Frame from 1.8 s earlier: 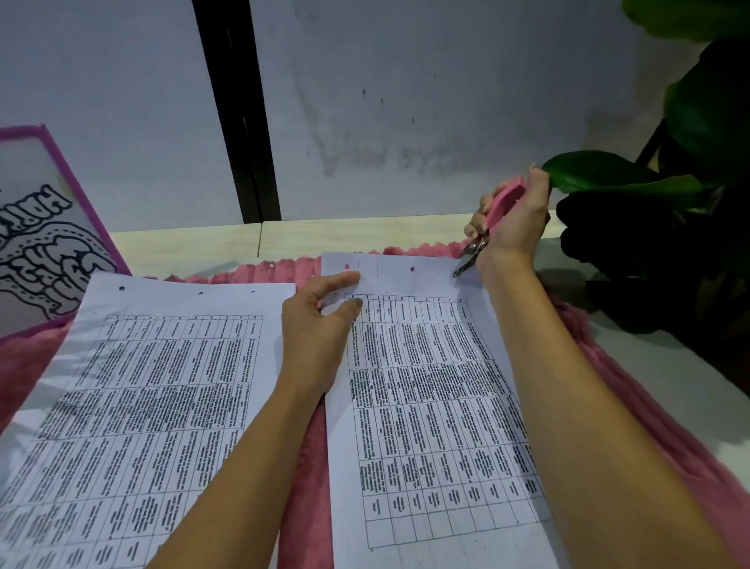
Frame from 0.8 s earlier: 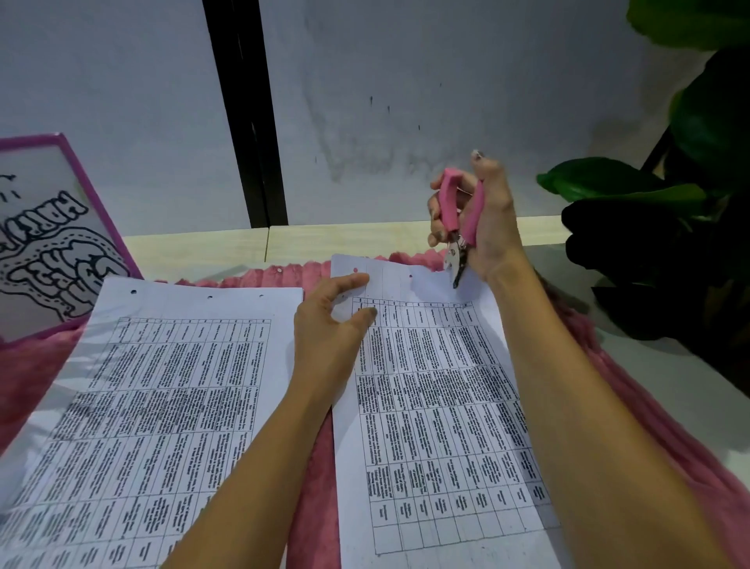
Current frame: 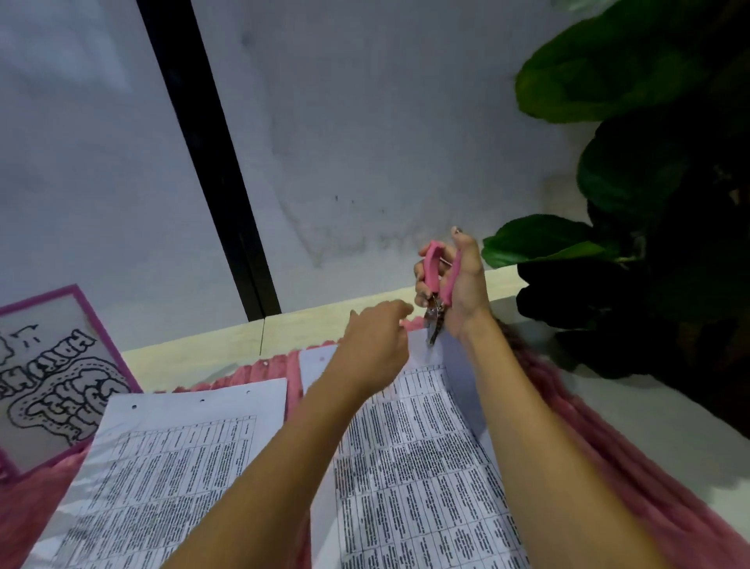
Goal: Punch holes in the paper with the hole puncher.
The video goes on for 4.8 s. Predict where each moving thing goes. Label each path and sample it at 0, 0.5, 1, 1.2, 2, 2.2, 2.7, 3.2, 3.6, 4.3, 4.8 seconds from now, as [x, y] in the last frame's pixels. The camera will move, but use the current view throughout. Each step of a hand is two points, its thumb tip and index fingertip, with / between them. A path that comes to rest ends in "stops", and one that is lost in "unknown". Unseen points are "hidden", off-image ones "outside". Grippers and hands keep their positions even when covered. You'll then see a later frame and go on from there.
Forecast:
pink-handled hole puncher: [438, 291] [444, 291] [449, 250] [502, 303] [581, 298] [598, 278] [537, 232] [295, 466] [294, 483] [367, 361] [385, 373]
printed paper sheet: [412, 475] [409, 468] [410, 451] [411, 437] [416, 336] [412, 274] [360, 253] [169, 524] [154, 553] [153, 534] [153, 534]
left hand: [401, 322]/[411, 305] [431, 330]/[428, 329] [407, 317]/[413, 319] [402, 294]/[409, 295] [333, 324]/[317, 319] [302, 280]/[303, 244] [255, 312]/[232, 278] [41, 528]/[59, 494] outside/[23, 558] [224, 434]/[220, 402] [336, 401]/[311, 367]
right hand: [451, 229]/[423, 254] [457, 229]/[429, 254] [442, 271]/[435, 265] [469, 308]/[460, 304] [538, 291]/[495, 255] [566, 265]/[525, 226] [497, 206]/[473, 183] [256, 442]/[265, 420] [254, 446]/[257, 446] [319, 335]/[327, 336] [342, 361]/[343, 358]

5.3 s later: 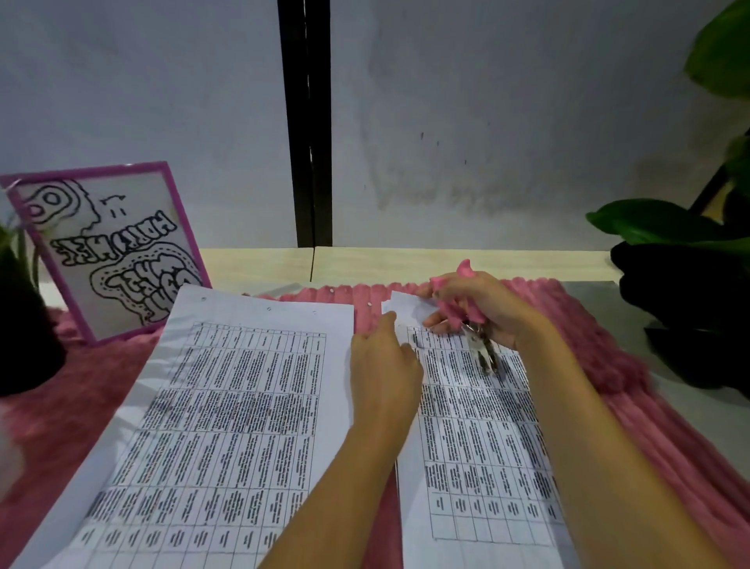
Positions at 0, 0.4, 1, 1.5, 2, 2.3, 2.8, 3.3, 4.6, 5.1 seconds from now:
pink-handled hole puncher: [469, 319] [470, 316] [465, 235] [446, 239] [444, 246] [447, 252] [484, 259] [506, 260] [507, 253] [510, 251]
printed paper sheet: [475, 417] [476, 429] [457, 425] [424, 415] [435, 422] [435, 427] [463, 433] [507, 442] [583, 435] [584, 442]
left hand: [402, 340]/[391, 303] [398, 329]/[400, 316] [383, 327]/[398, 301] [386, 335]/[406, 299] [384, 332]/[406, 297] [396, 324]/[413, 299] [396, 321]/[405, 297] [398, 321]/[404, 295] [416, 325]/[422, 300] [422, 286]/[418, 257]
right hand: [438, 302]/[424, 302] [441, 298]/[428, 294] [513, 157]/[462, 186] [493, 173]/[448, 193] [483, 184]/[444, 205] [479, 194]/[451, 216] [524, 198]/[481, 216] [549, 205]/[512, 223] [540, 192]/[497, 207] [552, 188]/[509, 205]

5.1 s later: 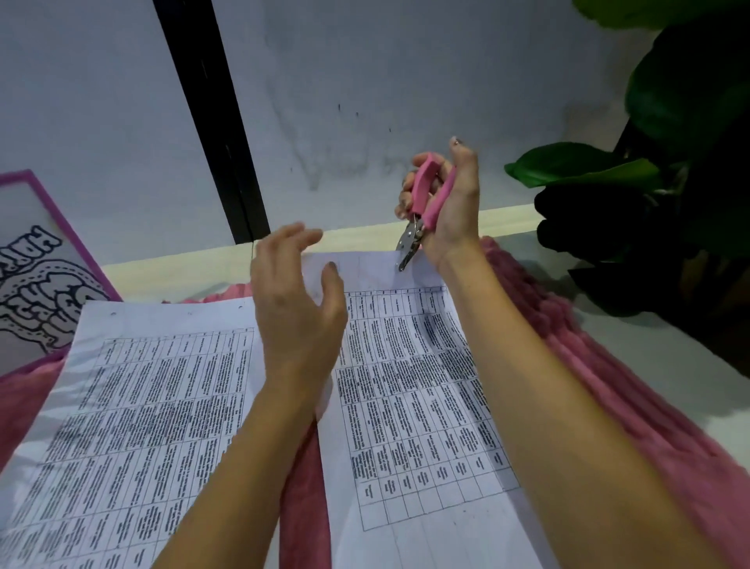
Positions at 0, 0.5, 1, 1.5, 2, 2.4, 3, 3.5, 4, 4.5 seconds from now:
pink-handled hole puncher: [422, 214] [419, 215] [462, 212] [463, 213] [466, 208] [463, 206] [468, 209] [453, 165] [562, 301] [624, 283]
printed paper sheet: [410, 393] [410, 392] [416, 393] [415, 393] [423, 390] [416, 396] [412, 393] [417, 383] [395, 294] [423, 231]
left hand: [329, 263]/[319, 233] [393, 253]/[388, 252] [390, 258]/[384, 255] [390, 258]/[383, 255] [436, 246]/[430, 241] [431, 244]/[427, 238] [371, 241]/[295, 198] [341, 327]/[334, 302] [289, 251]/[282, 224] [299, 247]/[268, 157]
right hand: [448, 142]/[413, 166] [442, 148]/[410, 170] [492, 147]/[454, 168] [494, 149]/[461, 173] [495, 148]/[464, 169] [496, 136]/[456, 161] [490, 127]/[453, 161] [415, 139]/[419, 144] [484, 252]/[470, 263] [579, 204]/[539, 186]

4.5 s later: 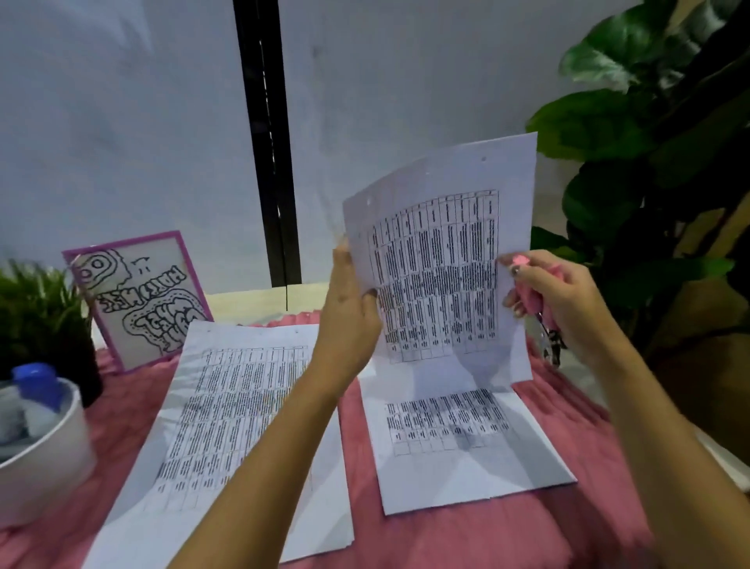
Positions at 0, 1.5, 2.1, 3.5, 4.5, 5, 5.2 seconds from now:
pink-handled hole puncher: [539, 309] [353, 399] [390, 324] [417, 316] [397, 309] [388, 257] [383, 264]
printed paper sheet: [439, 279] [244, 423] [243, 414] stops
printed paper sheet: [455, 432] [455, 432] [455, 432] [399, 359] [417, 347] [383, 343] [374, 344]
left hand: [369, 285]/[362, 239] [175, 392]/[185, 383] [369, 335]/[364, 322] [358, 336]/[348, 313] [365, 318]/[360, 314] [355, 318]/[355, 310] [353, 317]/[355, 310]
right hand: [515, 270]/[498, 260] [286, 383]/[317, 383] [363, 324]/[368, 322] [386, 307]/[378, 307] [371, 295]/[364, 290] [399, 211]/[382, 222] [395, 225]/[378, 232]

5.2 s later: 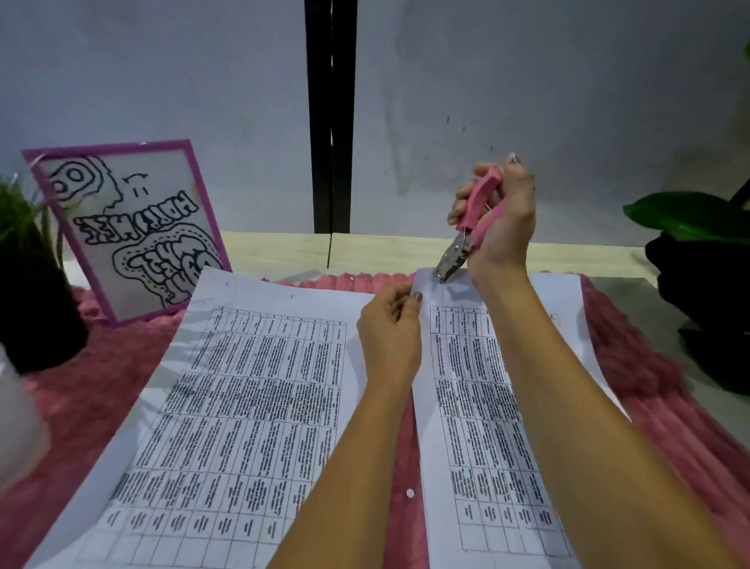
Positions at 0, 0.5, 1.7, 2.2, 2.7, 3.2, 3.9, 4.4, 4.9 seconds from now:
pink-handled hole puncher: [471, 225] [471, 226] [466, 235] [548, 240] [538, 241] [534, 243] [542, 245] [593, 248] [592, 249]
printed paper sheet: [486, 408] [487, 411] [496, 417] [537, 427] [550, 432] [533, 432] [559, 436] [551, 434] [550, 434]
left hand: [413, 294]/[417, 284] [421, 290]/[421, 278] [428, 285]/[429, 290] [425, 280]/[426, 291] [430, 281]/[431, 286] [448, 302]/[442, 285] stops
right hand: [505, 165]/[471, 174] [503, 163]/[469, 176] [487, 176]/[462, 188] [595, 176]/[556, 190] [570, 178]/[543, 196] [562, 186]/[536, 197] [566, 189]/[534, 195] [627, 189]/[597, 201] [625, 191]/[602, 205]

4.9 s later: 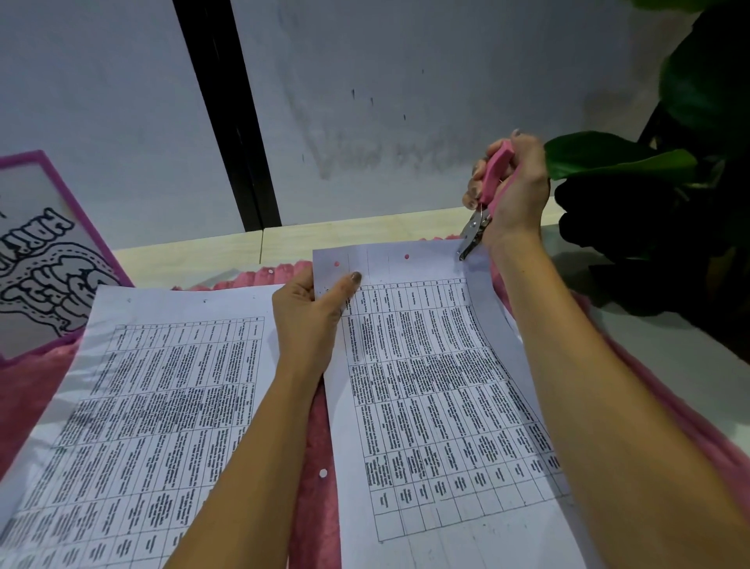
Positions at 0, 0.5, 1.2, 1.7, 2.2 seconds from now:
pink-handled hole puncher: [486, 202] [486, 207] [485, 201] [475, 198] [506, 197]
printed paper sheet: [425, 389] [426, 389] [429, 392] [421, 388] [407, 389]
left hand: [356, 277]/[349, 261] [357, 278]/[348, 260] [357, 279]/[348, 263] [442, 246]/[444, 237] [439, 239]/[440, 234]
right hand: [505, 139]/[485, 156] [502, 148]/[491, 165] [493, 137]/[462, 154] [484, 127]/[457, 145] [461, 161]/[457, 129]

